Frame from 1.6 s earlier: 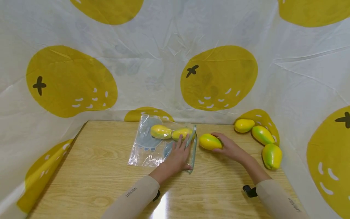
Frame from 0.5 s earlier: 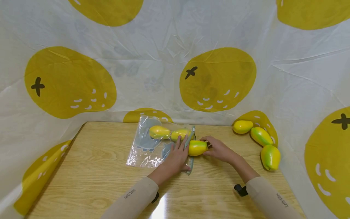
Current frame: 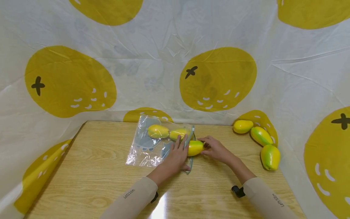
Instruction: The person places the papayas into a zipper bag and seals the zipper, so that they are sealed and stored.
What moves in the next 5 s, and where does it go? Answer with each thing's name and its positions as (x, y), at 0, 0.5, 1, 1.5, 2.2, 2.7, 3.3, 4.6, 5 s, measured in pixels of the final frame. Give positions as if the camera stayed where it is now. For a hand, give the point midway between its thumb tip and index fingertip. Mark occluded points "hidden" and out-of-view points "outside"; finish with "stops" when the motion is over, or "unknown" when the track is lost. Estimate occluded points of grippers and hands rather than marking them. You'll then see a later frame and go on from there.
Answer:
yellow-green papaya: (194, 148) (191, 149) (190, 149) (180, 148) (176, 146) stops
yellow-green papaya: (270, 157) (270, 157) (270, 157) (270, 157) (270, 157) (270, 157) (270, 157) (266, 158) (263, 158)
right hand: (204, 147) (202, 148) (199, 149) (194, 150) (192, 150) (202, 147) (247, 140) (269, 156) (267, 157)

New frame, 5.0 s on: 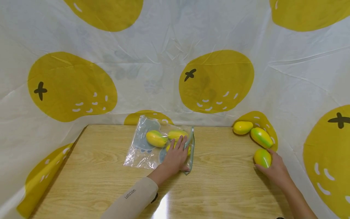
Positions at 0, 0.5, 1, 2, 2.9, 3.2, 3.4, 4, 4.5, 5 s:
yellow-green papaya: (262, 158) (254, 151) (233, 145) (203, 146) (198, 150) (197, 150) (195, 152) (193, 151) (190, 152) (186, 151)
right hand: (267, 157) (258, 151) (237, 145) (209, 148) (204, 151) (204, 151) (202, 152) (203, 151) (201, 152) (195, 151)

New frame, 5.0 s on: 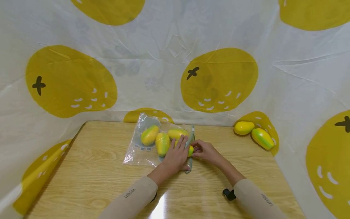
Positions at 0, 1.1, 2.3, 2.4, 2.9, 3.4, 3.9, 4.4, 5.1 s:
yellow-green papaya: (186, 150) (179, 147) stops
yellow-green papaya: (262, 139) (262, 139) (262, 139) (262, 139) (260, 134) (257, 139) (259, 141) (261, 140) (244, 135)
right hand: (195, 151) (194, 151) (254, 132) (257, 130) (262, 132) (260, 138) (264, 141) (266, 140) (249, 136)

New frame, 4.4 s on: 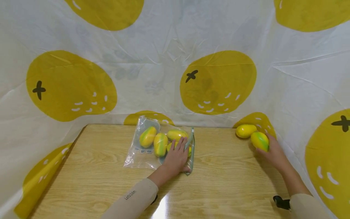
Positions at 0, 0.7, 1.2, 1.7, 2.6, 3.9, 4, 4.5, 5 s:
yellow-green papaya: (260, 142) (243, 137) (224, 138) (209, 145) (199, 148) (193, 152) (193, 152) (193, 152) (189, 152)
right hand: (265, 141) (248, 137) (228, 138) (213, 144) (204, 149) (200, 152) (199, 152) (202, 152) (199, 153)

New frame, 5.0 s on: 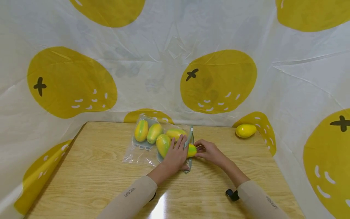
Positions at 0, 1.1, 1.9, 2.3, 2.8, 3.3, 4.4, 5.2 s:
yellow-green papaya: (189, 150) (177, 149) stops
yellow papaya: (246, 131) (246, 131) (246, 131) (246, 131) (242, 131) (241, 133) (227, 143) (203, 146)
right hand: (198, 151) (193, 152) (213, 141) (236, 131) (245, 130) (247, 132) (231, 143) (207, 148)

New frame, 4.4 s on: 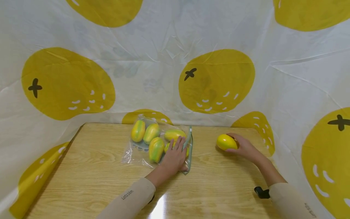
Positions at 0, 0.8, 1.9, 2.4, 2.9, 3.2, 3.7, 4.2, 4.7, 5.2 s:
yellow papaya: (227, 142) (202, 146) (197, 149) (195, 150) (191, 149) (190, 149) (185, 148) (181, 147) (179, 147) (176, 146)
right hand: (231, 143) (206, 148) (203, 149) (200, 150) (196, 150) (198, 148) (196, 149) (193, 149) stops

